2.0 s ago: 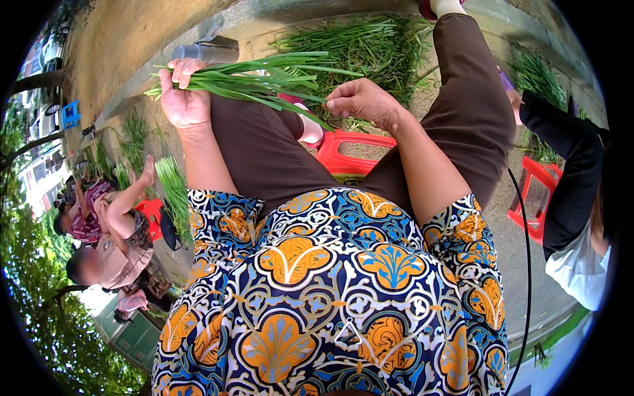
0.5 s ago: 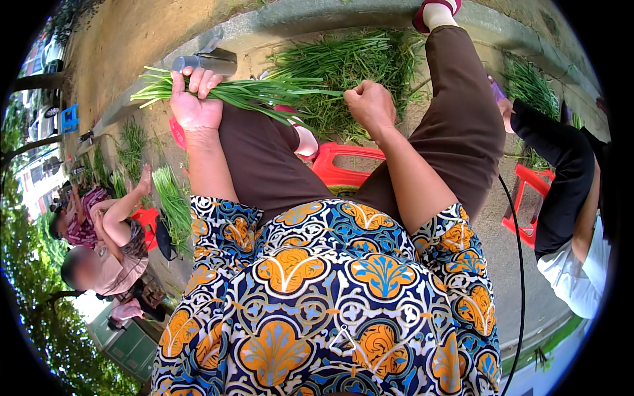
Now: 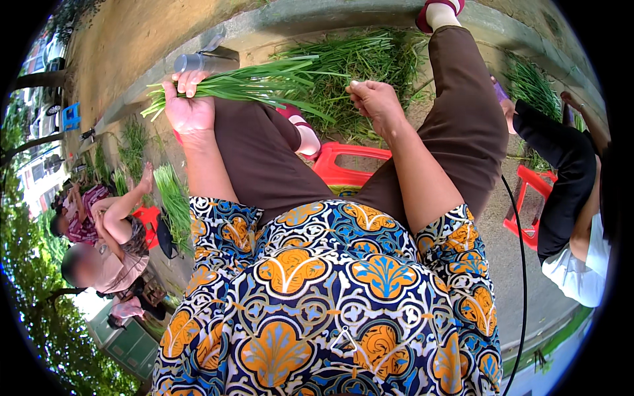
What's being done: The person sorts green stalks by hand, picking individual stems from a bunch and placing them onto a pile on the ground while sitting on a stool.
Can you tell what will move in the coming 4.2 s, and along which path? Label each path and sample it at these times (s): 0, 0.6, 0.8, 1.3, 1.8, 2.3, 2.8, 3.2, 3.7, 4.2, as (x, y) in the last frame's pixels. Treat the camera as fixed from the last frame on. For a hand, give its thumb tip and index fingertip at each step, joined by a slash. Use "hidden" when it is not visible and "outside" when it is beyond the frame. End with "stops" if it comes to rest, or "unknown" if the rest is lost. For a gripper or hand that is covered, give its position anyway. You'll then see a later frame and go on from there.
bunch of green chive stalks: (233, 85) (238, 82) (239, 80) (240, 79) (235, 77) (242, 75) (242, 71) (235, 79) (242, 73) (249, 75)
left hand: (164, 80)/(174, 82) (167, 76)/(175, 77) (171, 70)/(180, 72) (174, 67)/(187, 67) (174, 69)/(187, 67) (184, 61)/(201, 60) (174, 66)/(188, 64) (167, 75)/(181, 73) (182, 58)/(200, 57) (189, 51)/(206, 54)
right hand: (351, 86)/(350, 92) (327, 110)/(327, 87) (322, 114)/(320, 90) (324, 100)/(322, 96) (322, 108)/(326, 113) (336, 98)/(342, 103) (344, 101)/(339, 99) (329, 102)/(325, 94) (323, 99)/(323, 98) (345, 90)/(346, 95)

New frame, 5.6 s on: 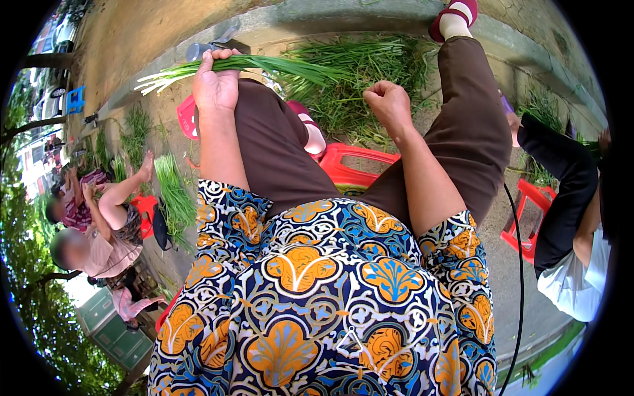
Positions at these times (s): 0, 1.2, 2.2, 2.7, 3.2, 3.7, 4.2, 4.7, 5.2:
bunch of green chive stalks: (248, 63) (256, 56) (261, 60) (256, 57) (260, 53) (261, 52) (262, 54) (267, 57) (270, 63)
left hand: (204, 53)/(211, 54) (240, 35)/(244, 37) (250, 39)/(254, 38) (239, 39)/(245, 36) (248, 35)/(256, 31) (252, 35)/(260, 28) (253, 36)/(259, 30) (264, 38)/(274, 35) (261, 36)/(271, 33)
right hand: (367, 93)/(367, 93) (337, 94)/(340, 92) (352, 88)/(352, 95) (366, 85)/(364, 79) (340, 92)/(340, 90) (344, 89)/(344, 90) (341, 93)/(341, 94) (350, 86)/(350, 92) (367, 79)/(366, 80)

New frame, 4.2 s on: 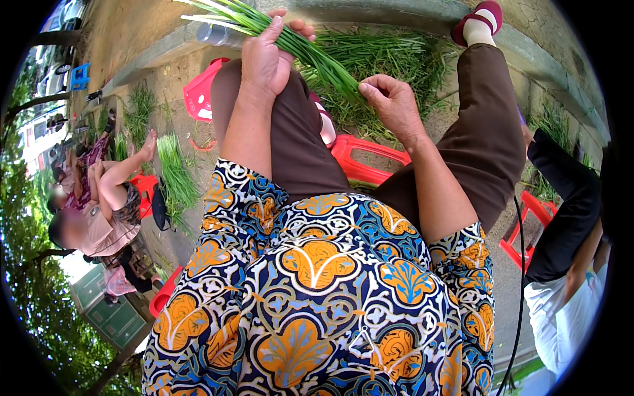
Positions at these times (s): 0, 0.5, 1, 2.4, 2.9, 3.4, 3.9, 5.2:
bunch of green chive stalks: (284, 39) (289, 43) (292, 49) (299, 51) (290, 49) (297, 38) (301, 46) (256, 63)
left hand: (276, 19)/(283, 14) (288, 23)/(299, 21) (285, 21)/(296, 19) (298, 22)/(309, 24) (282, 18)/(294, 20) (304, 17)/(314, 26) (307, 22)/(320, 30) (181, 44)/(187, 44)
right hand: (362, 87)/(362, 88) (372, 81)/(371, 88) (389, 75)/(388, 76) (362, 88)/(361, 91) (381, 82)/(380, 79) (355, 94)/(355, 95) (355, 93)/(355, 97) (373, 87)/(373, 86)

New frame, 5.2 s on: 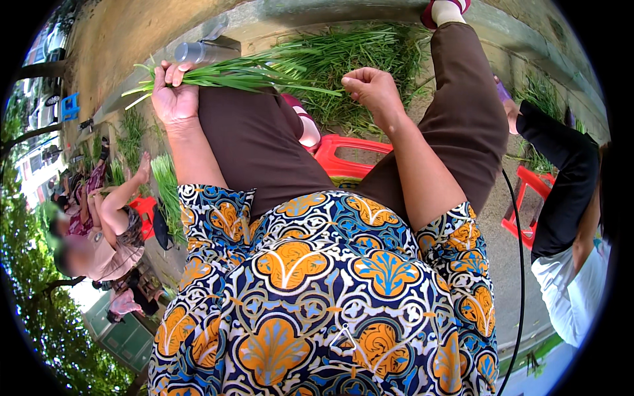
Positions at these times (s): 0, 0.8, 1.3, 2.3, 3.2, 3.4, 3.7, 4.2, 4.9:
bunch of green chive stalks: (228, 76) (225, 75) (224, 77) (220, 98) (219, 86) (220, 84) (219, 84) (219, 77) (216, 75)
left hand: (156, 68)/(161, 68) (158, 64)/(163, 64) (160, 62)/(164, 61) (143, 73)/(154, 82) (149, 67)/(157, 77) (150, 65)/(158, 76) (150, 65)/(158, 75) (158, 54)/(176, 60) (151, 67)/(163, 71)
right hand: (343, 82)/(343, 81) (342, 89)/(341, 87) (329, 94)/(326, 91) (351, 84)/(342, 78) (321, 114)/(311, 104) (322, 111)/(311, 104) (324, 105)/(321, 110) (343, 94)/(340, 101) (342, 88)/(339, 82)

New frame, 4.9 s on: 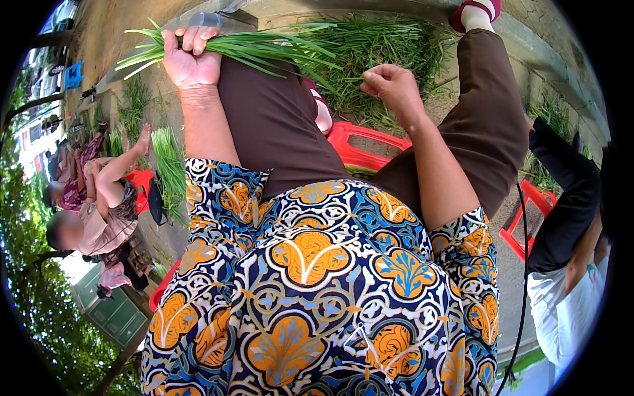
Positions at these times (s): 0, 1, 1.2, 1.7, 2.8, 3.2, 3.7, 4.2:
left hand: (165, 31)/(178, 37) (175, 18)/(189, 25) (180, 14)/(197, 21) (173, 23)/(185, 30) (177, 18)/(190, 24) (177, 18)/(190, 24) (183, 12)/(200, 19) (176, 21)/(185, 28)
right hand: (366, 76)/(363, 70) (355, 80)/(356, 83) (366, 79)/(365, 83) (370, 81)/(366, 74) (358, 84)/(346, 74) (349, 82)/(342, 80) (356, 80)/(357, 85) (368, 66)/(370, 78)

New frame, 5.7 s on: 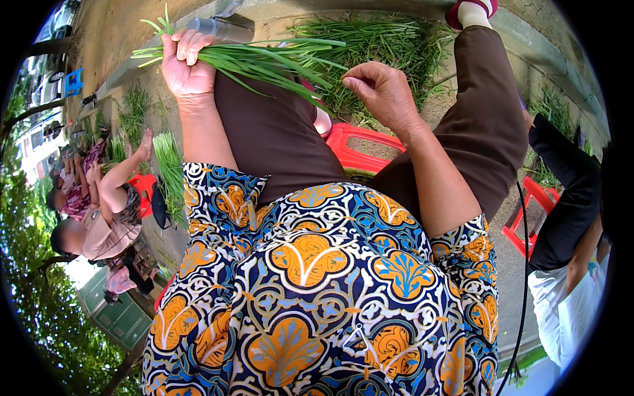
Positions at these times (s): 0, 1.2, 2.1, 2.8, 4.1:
bunch of green chive stalks: (236, 61) (237, 47) (236, 39) stops
left hand: (164, 33)/(173, 42) (172, 35)/(180, 34) (187, 32)/(193, 30) stops
right hand: (349, 81)/(351, 78) (351, 82)/(352, 82) (377, 61)/(376, 65) (384, 69)/(385, 56) (388, 60)/(384, 60)

